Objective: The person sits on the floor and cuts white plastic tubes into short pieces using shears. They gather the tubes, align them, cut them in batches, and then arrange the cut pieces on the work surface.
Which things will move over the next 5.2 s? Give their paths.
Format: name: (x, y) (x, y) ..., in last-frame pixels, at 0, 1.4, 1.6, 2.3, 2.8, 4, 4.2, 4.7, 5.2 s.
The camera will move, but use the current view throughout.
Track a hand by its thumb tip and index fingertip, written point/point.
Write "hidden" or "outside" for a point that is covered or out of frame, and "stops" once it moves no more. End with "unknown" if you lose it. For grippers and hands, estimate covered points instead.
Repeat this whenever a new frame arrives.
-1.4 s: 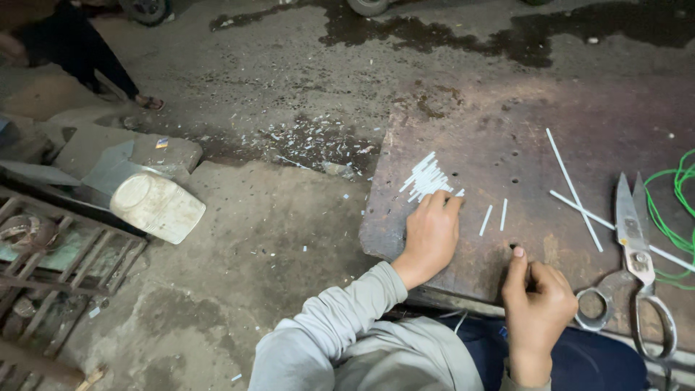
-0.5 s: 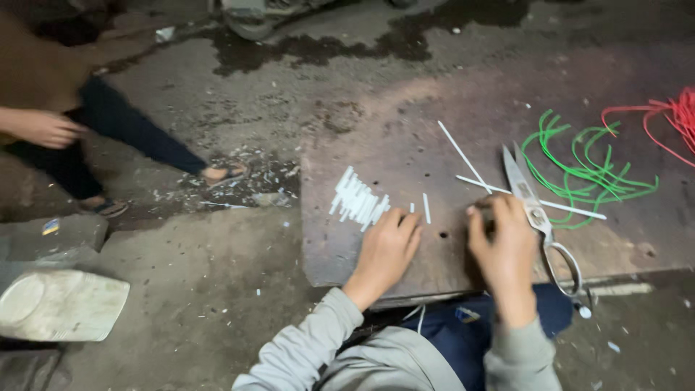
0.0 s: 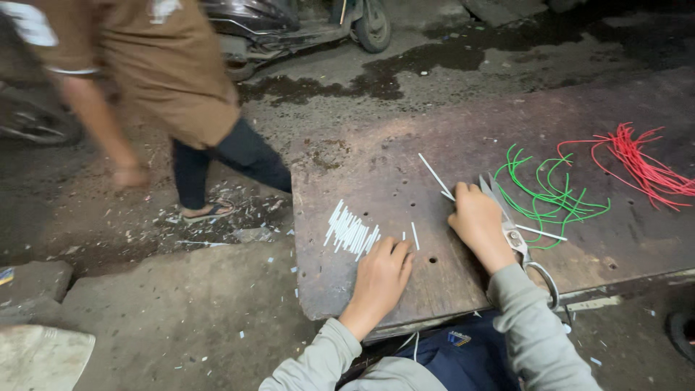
bunch of long white tubes: (467, 206) (486, 209) (469, 254) (444, 266) (518, 302) (548, 345) (556, 345) (464, 304) (625, 387)
left hand: (411, 258)/(409, 244) (428, 269)/(421, 244) (407, 253)/(411, 235) (445, 244)/(435, 197) (466, 282)/(454, 223) (519, 329)/(523, 295) (526, 339)/(535, 307) (384, 220)/(408, 242) (532, 330)/(530, 300)
right hand: (457, 211)/(460, 195) (517, 196)/(525, 178) (518, 229)/(523, 210) (468, 310)/(456, 282) (549, 327)/(626, 318) (519, 371)/(522, 362) (524, 372)/(521, 363) outside outside

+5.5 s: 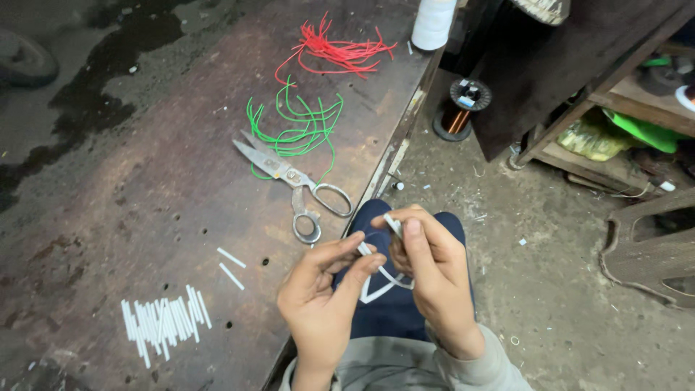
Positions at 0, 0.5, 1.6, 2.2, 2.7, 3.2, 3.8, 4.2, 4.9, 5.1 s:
bunch of long white tubes: (382, 277) (370, 275) (355, 271) (330, 262) (330, 248) (344, 249) (342, 253) (347, 265) (334, 258) (333, 256)
left hand: (368, 262)/(350, 238) (357, 265)/(344, 240) (345, 257)/(334, 234) (307, 250)/(291, 232) (304, 237)/(289, 219) (332, 243)/(319, 222) (329, 248)/(317, 229) (332, 254)/(316, 236) (329, 261)/(310, 234) (339, 258)/(332, 240)
right hand: (411, 224)/(385, 222) (387, 257)/(390, 229) (365, 256)/(365, 237) (360, 269)/(351, 235) (372, 259)/(353, 248) (350, 254)/(340, 243) (348, 269)/(342, 267) (350, 263)/(342, 270) (346, 266)/(346, 276) (348, 264)/(349, 272)

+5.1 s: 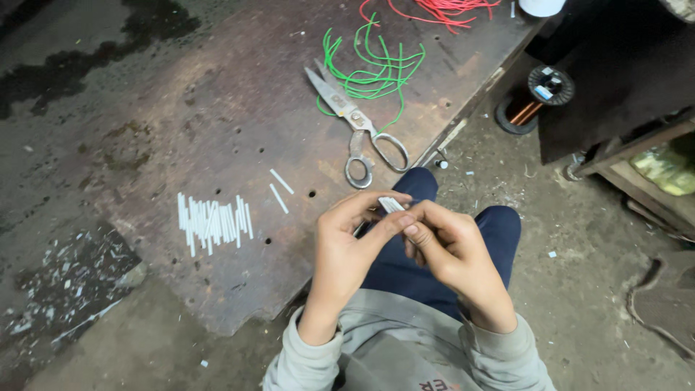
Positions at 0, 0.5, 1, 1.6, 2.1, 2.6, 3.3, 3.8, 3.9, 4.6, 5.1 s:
large metal shears: (357, 119) (357, 119) (357, 119) (357, 119) (357, 119) (357, 119) (367, 123) (371, 135) (381, 137) (359, 250) (359, 247)
bunch of long white tubes: (395, 212) (390, 216) (381, 214) (386, 221) (398, 227) (395, 227) (264, 181) (266, 173) (271, 163) (308, 142) (292, 143)
left hand: (404, 216)/(400, 196) (397, 226)/(397, 210) (381, 216)/(376, 194) (383, 220)/(368, 189) (391, 226)/(377, 197) (386, 228)/(378, 204) (249, 195)/(238, 187) (244, 183)/(239, 175) (247, 173)/(242, 165) (278, 152)/(275, 143) (262, 157)/(257, 148)
right hand: (405, 225)/(403, 233) (405, 231)/(411, 242) (397, 227)/(397, 241) (401, 229)/(392, 247) (412, 235)/(400, 250) (408, 238)/(413, 249) (374, 180)/(391, 157) (388, 170)/(402, 165) (384, 160)/(399, 161) (379, 321)/(373, 285) (360, 303)/(363, 288)

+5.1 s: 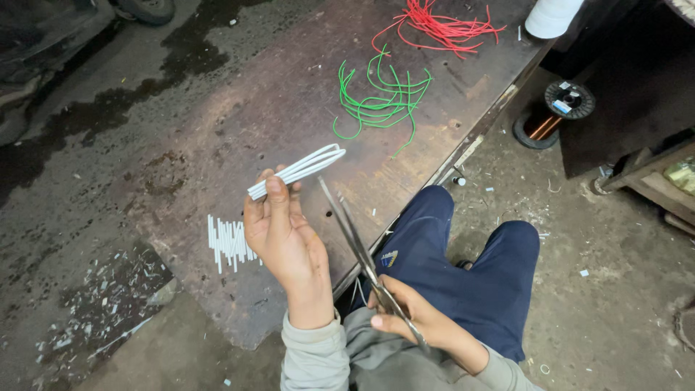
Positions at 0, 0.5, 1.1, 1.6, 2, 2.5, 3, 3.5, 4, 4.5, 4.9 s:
large metal shears: (367, 266) (365, 173) (354, 172) stops
bunch of long white tubes: (299, 171) (265, 233) (256, 263) (305, 250) (327, 251) (340, 253) (338, 248) (344, 245) (340, 236) (340, 224) (336, 231)
short white tube piece: (294, 211) (294, 211) (294, 211) (306, 225) (321, 232) (331, 227) (328, 227) (334, 225) hidden hidden hidden
left hand: (271, 185)/(267, 177) (247, 233)/(237, 223) (240, 260)/(232, 250) (291, 241)/(289, 229) (315, 240)/(305, 210) (329, 238)/(317, 209) (326, 234)/(312, 206) (333, 231)/(319, 207) (333, 229)/(316, 207) (337, 226)/(321, 205) (341, 234)/(332, 217)
right hand: (372, 322)/(375, 307) (384, 211)/(403, 190) (304, 220)/(312, 213) (331, 238)/(331, 232) (342, 250)/(340, 245) (351, 250)/(346, 245) (348, 241)/(343, 229) (352, 242)/(349, 234) (350, 246)/(345, 251) (349, 239)/(351, 243) (349, 241)/(360, 253)

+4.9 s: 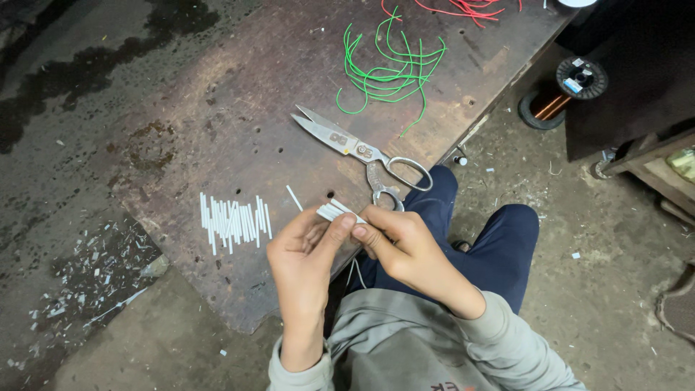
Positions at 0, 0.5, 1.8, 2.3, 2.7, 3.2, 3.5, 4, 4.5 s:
large metal shears: (365, 152) (369, 150) (384, 228) (385, 235) (385, 232) (378, 224) (370, 204) (370, 185) (370, 177)
bunch of long white tubes: (342, 216) (310, 198) (374, 174) (384, 191) (382, 188) (366, 171) (355, 147) (352, 127) (342, 114)
left hand: (347, 220)/(338, 200) (296, 195)/(291, 185) (355, 175)/(355, 172) (367, 192)/(368, 192) (367, 188)/(365, 188) (352, 171)/(354, 169) (343, 148)/(345, 144) (341, 126)/(342, 127) (340, 113)/(341, 115)
right hand: (356, 228)/(366, 240) (381, 204)/(394, 170) (380, 278)/(376, 258) (376, 279)/(372, 245) (384, 276)/(373, 249) (378, 276)/(377, 266) (371, 254)/(368, 245) (372, 230)/(367, 222) (371, 226)/(369, 223)

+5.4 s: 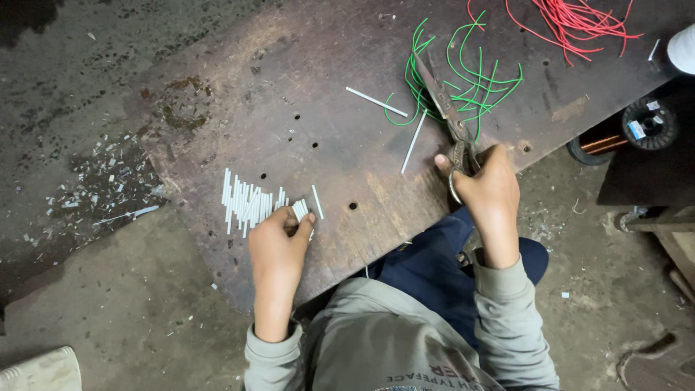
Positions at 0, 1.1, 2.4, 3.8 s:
bunch of long white tubes: (301, 211) (287, 194) hidden hidden
short white tube piece: hidden hidden (332, 186) (355, 157)
green wire: (478, 122) (477, 124) (391, 231) (375, 200)
left hand: (311, 217)/(297, 229) (296, 204)/(280, 209) (336, 195)/(333, 173) (333, 194)/(320, 178)
right hand: (437, 161)/(483, 170) (465, 166)/(468, 145) (407, 244)/(412, 234) (371, 178)/(387, 162)

